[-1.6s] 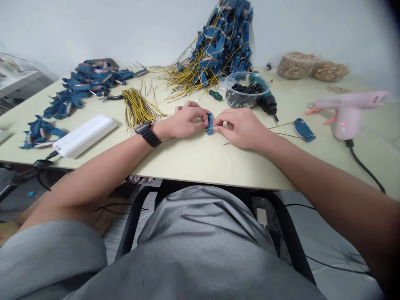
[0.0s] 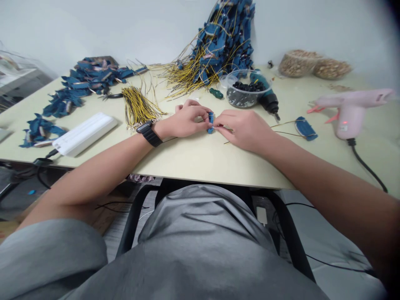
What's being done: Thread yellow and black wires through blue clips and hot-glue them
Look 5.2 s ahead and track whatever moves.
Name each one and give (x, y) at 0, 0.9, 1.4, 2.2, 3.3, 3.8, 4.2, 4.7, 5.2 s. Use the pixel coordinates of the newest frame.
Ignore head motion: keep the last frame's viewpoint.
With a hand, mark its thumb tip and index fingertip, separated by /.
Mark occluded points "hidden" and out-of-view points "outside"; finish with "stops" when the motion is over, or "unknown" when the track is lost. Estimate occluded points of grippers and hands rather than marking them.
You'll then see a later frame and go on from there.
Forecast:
left hand: (210, 128)/(207, 127) (210, 129)/(207, 127) (210, 129)/(206, 129) (209, 130)/(206, 128) (210, 132)/(206, 129) (210, 131)/(205, 129) (209, 131)/(205, 129) (208, 130)/(205, 128) (210, 127)/(209, 117)
right hand: (217, 127)/(210, 130) (216, 128)/(210, 132) (215, 128)/(212, 133) (206, 129)/(215, 133) (217, 126)/(211, 130) stops

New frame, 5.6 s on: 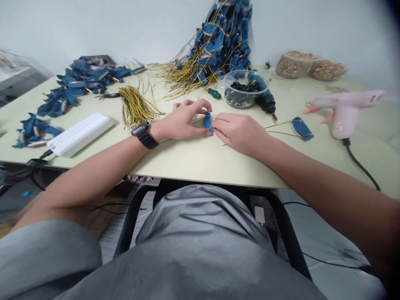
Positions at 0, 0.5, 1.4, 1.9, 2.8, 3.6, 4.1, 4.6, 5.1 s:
blue plastic clip: (208, 122) (209, 124) (212, 123) (212, 122) (211, 128) (209, 131) (208, 133) (216, 129) (217, 129)
left hand: (209, 135)/(210, 115) (211, 134)/(210, 125) (210, 133)/(207, 128) (210, 134)/(208, 129) (213, 141)/(220, 114) (209, 141)/(215, 121) (206, 143)/(213, 127) (215, 142)/(206, 123) (208, 134)/(201, 136)

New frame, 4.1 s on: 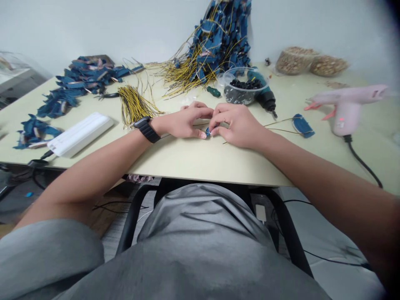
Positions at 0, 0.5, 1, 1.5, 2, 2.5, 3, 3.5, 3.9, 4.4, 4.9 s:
blue plastic clip: (208, 132) (216, 127) (217, 127) (216, 126) (214, 126) (217, 128) (217, 130) (215, 131) (215, 118) outside (222, 61)
thin yellow wire: hidden hidden hidden hidden (199, 122) hidden hidden hidden hidden (214, 98) (217, 98)
left hand: (206, 142)/(213, 126) (215, 140)/(206, 122) (207, 132)/(201, 135) (205, 132)/(199, 134) (205, 133)/(199, 134) (205, 131)/(203, 132) (204, 131)/(204, 131) (203, 133)/(204, 132) (204, 118)/(203, 117) outside (213, 71)/(200, 72)
right hand: (214, 130)/(210, 135) (214, 130)/(211, 134) (211, 131)/(209, 134) (210, 129)/(208, 133) (223, 113)/(219, 116) (228, 126)/(223, 126) (224, 128)/(226, 130) (225, 133)/(225, 130) (223, 120)/(230, 118) outside (231, 73)/(242, 56)

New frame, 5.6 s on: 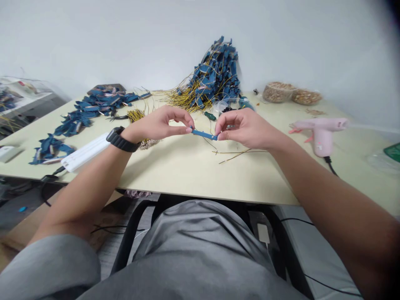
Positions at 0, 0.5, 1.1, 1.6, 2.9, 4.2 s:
blue plastic clip: (204, 135) (202, 143) (201, 149) (205, 149) stops
thin black wire: hidden (198, 132) (196, 131) (190, 124) (172, 85) (149, 95)
left hand: (195, 135)/(192, 131) (193, 144)/(190, 140) (191, 136)/(185, 135) (173, 121)/(173, 122) (147, 77)/(154, 71) (160, 47)/(152, 37)
right hand: (211, 141)/(217, 136) (215, 148)/(214, 147) (219, 151)/(212, 157) (217, 152)/(217, 157) (223, 151)/(220, 155) (223, 153)/(218, 157)

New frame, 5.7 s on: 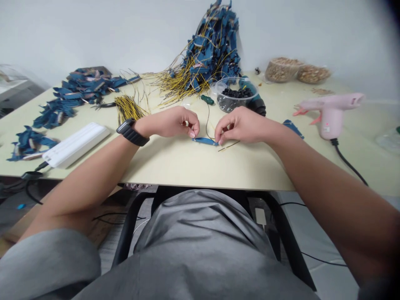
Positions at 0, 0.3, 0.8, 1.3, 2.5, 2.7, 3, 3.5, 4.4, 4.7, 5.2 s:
thin black wire: hidden hidden hidden hidden hidden hidden hidden (202, 105) (200, 131) (202, 129) (182, 116)
thin yellow wire: (207, 123) (202, 123) (204, 124) (203, 115) (201, 118) (202, 117) (202, 123) (202, 123) (202, 123) (202, 123) (204, 118)
left hand: (191, 134)/(193, 138) (191, 137)/(193, 140) (193, 138)/(193, 141) (193, 137)/(195, 142) (196, 139)/(196, 141) (194, 138)/(196, 141) (195, 135)/(198, 134) (194, 103)/(192, 110) (198, 129)/(195, 125) (201, 130)/(198, 132) (190, 136)/(192, 137)
right hand: (212, 145)/(217, 144) (213, 140)/(216, 140) (210, 133)/(215, 133) (200, 143)/(198, 147) (201, 138)/(195, 143) (199, 139)/(197, 142) (204, 132)/(203, 135) (212, 108)/(224, 107) (206, 130)/(206, 132) (204, 129)/(204, 130) (203, 144)/(199, 145)

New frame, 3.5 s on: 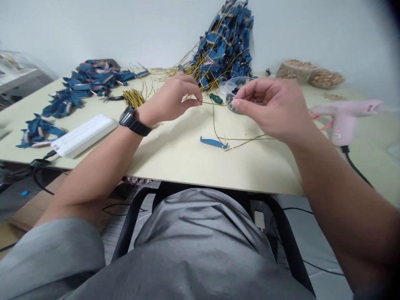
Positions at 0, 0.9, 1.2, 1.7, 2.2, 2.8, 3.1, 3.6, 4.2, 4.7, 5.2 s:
thin black wire: (212, 103) (208, 129) (210, 128) (191, 113) (195, 116) (197, 116) (199, 114) (199, 114) (203, 118) (194, 115) (193, 114)
thin yellow wire: (214, 123) (214, 123) (214, 123) (215, 116) (216, 117) (217, 118) (217, 118) (216, 112) stops
left hand: (204, 101)/(201, 108) (206, 127)/(203, 123) (209, 129)/(206, 130) (198, 134)/(200, 135) (201, 142)/(204, 142) (202, 143)/(204, 142) (204, 144)/(202, 142) (205, 142)/(202, 141) (203, 141)/(202, 137) (197, 137)/(200, 135) (203, 140)/(198, 134)
right hand: (224, 107)/(236, 106) (214, 129)/(214, 131) (213, 128)/(213, 129) (209, 143)/(206, 144) (211, 143)/(206, 145) (211, 143)/(205, 145) (209, 142)/(206, 144) (210, 135)/(205, 138) (211, 137)/(204, 140) (208, 136)/(202, 138) (208, 135)/(199, 138)

